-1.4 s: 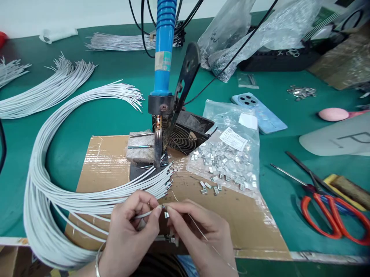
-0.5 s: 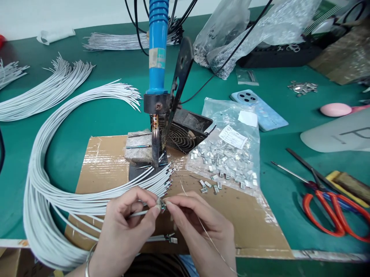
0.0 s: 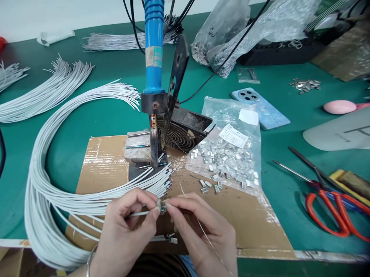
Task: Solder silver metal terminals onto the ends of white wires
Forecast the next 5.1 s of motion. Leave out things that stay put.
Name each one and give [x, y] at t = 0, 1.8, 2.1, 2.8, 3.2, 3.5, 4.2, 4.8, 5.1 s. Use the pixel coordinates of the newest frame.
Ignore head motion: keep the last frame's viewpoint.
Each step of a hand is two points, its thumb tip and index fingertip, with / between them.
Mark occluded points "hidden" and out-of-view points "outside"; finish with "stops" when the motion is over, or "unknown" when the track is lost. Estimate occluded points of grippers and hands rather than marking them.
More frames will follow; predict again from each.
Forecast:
white wire: [139, 214] [135, 189] [135, 187] [134, 180] stops
silver metal terminal: [164, 208] [158, 182] [157, 175] [156, 170] stops
thin solder wire: [205, 235] [187, 206] [188, 207] stops
left hand: [158, 206]/[157, 215] [153, 183]/[151, 187] [153, 180]/[150, 184] [151, 172]/[149, 175] stops
right hand: [167, 205]/[162, 202] [168, 204]/[171, 216] unknown

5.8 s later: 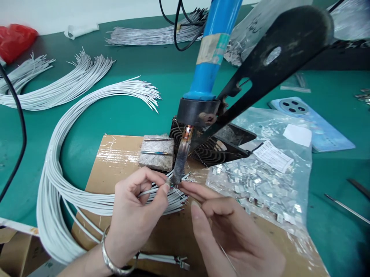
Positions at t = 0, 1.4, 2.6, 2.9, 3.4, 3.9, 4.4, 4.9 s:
right hand: [192, 201]/[196, 224] [191, 201]/[194, 221] stops

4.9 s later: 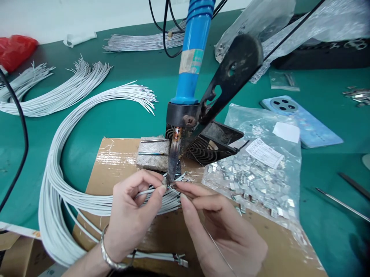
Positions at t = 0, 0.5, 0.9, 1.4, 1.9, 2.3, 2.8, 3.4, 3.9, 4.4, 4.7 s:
white wire: [145, 192] [146, 192] [146, 194] [146, 193] [146, 193] [146, 194] [149, 246] outside stops
silver metal terminal: [171, 185] [171, 186] [171, 187] [171, 185] [172, 186] [171, 186] [186, 256] outside stops
thin solder wire: [210, 237] [210, 238] [210, 239] [209, 235] [208, 235] [208, 237] hidden hidden outside outside outside
white wire: hidden hidden hidden hidden hidden hidden hidden [114, 220] [155, 242] [146, 235] [140, 236]
silver metal terminal: hidden hidden hidden hidden hidden hidden hidden [219, 214] [221, 216] [198, 253] [171, 239]
left hand: [165, 185]/[165, 192] [166, 185]/[165, 192] [167, 186]/[166, 192] [166, 185]/[166, 192] [166, 185]/[165, 192] [166, 185]/[165, 192] [171, 241]/[174, 258] [124, 242]/[131, 220] [147, 243]/[157, 246] [173, 226]/[169, 235] [172, 231]/[164, 241]
right hand: [182, 198]/[186, 215] [184, 198]/[186, 215] [182, 199]/[185, 213] [182, 198]/[185, 212] [182, 199]/[184, 212] [182, 199]/[185, 213] [287, 226]/[268, 217] [295, 246]/[246, 216] [226, 222]/[226, 221] [198, 237]/[197, 237] [175, 236]/[169, 233]

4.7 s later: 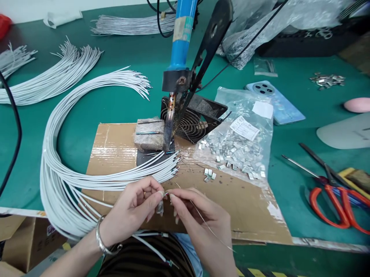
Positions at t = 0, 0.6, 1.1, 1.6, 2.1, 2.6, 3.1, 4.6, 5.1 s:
thin solder wire: [205, 222] [201, 215] [205, 223] [191, 217] [208, 212] [211, 210] [204, 210] [212, 207] [209, 210]
white wire: [142, 199] [142, 200] [141, 201] [142, 207] [141, 201] [142, 201] [146, 199] [141, 200] [145, 198]
silver metal terminal: [168, 196] [166, 198] [167, 202] [163, 196] [171, 191] [174, 194] [168, 195] [179, 188] [170, 189]
left hand: [169, 190]/[162, 202] [168, 193]/[158, 201] [168, 196]/[157, 206] [160, 188]/[159, 200] [162, 186]/[161, 193] [162, 189]/[162, 197] [162, 190]/[162, 200] [159, 185]/[156, 196] [162, 186]/[163, 196]
right hand: [171, 196]/[166, 194] [168, 197]/[164, 196] [169, 201]/[163, 203] [166, 193]/[158, 199] [177, 192]/[169, 189] [174, 189]/[169, 185] [167, 189]/[165, 194] [182, 183]/[180, 187] [174, 187]/[171, 183]

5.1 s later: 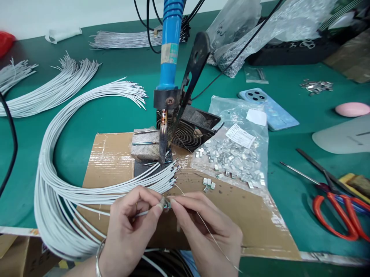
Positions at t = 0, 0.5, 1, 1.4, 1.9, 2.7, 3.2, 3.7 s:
thin solder wire: [207, 228] [208, 227] [205, 225] [202, 223] [174, 200] [209, 222] stops
right hand: [171, 201]/[168, 197] [170, 203]/[166, 197] [168, 204]/[163, 199] [165, 203]/[161, 206] [169, 212]/[160, 205] [173, 200]/[171, 204] [172, 200]/[169, 199] [173, 199]/[169, 197]

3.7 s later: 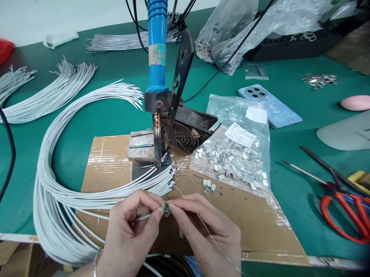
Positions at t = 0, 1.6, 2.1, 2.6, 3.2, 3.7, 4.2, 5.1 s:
thin solder wire: [208, 230] [192, 219] [191, 218] [191, 217] [197, 210] [194, 205] stops
white wire: [142, 219] [140, 191] [140, 190] [140, 190] [139, 185] [138, 182] stops
silver metal terminal: [166, 210] [163, 178] [162, 177] [162, 177] [161, 172] [160, 169] stops
left hand: [159, 206]/[161, 217] [157, 182]/[156, 189] [156, 180]/[156, 187] [156, 180]/[155, 189] [157, 175]/[154, 182] [156, 172]/[152, 178] stops
right hand: [170, 204]/[166, 202] [175, 195]/[177, 207] unknown

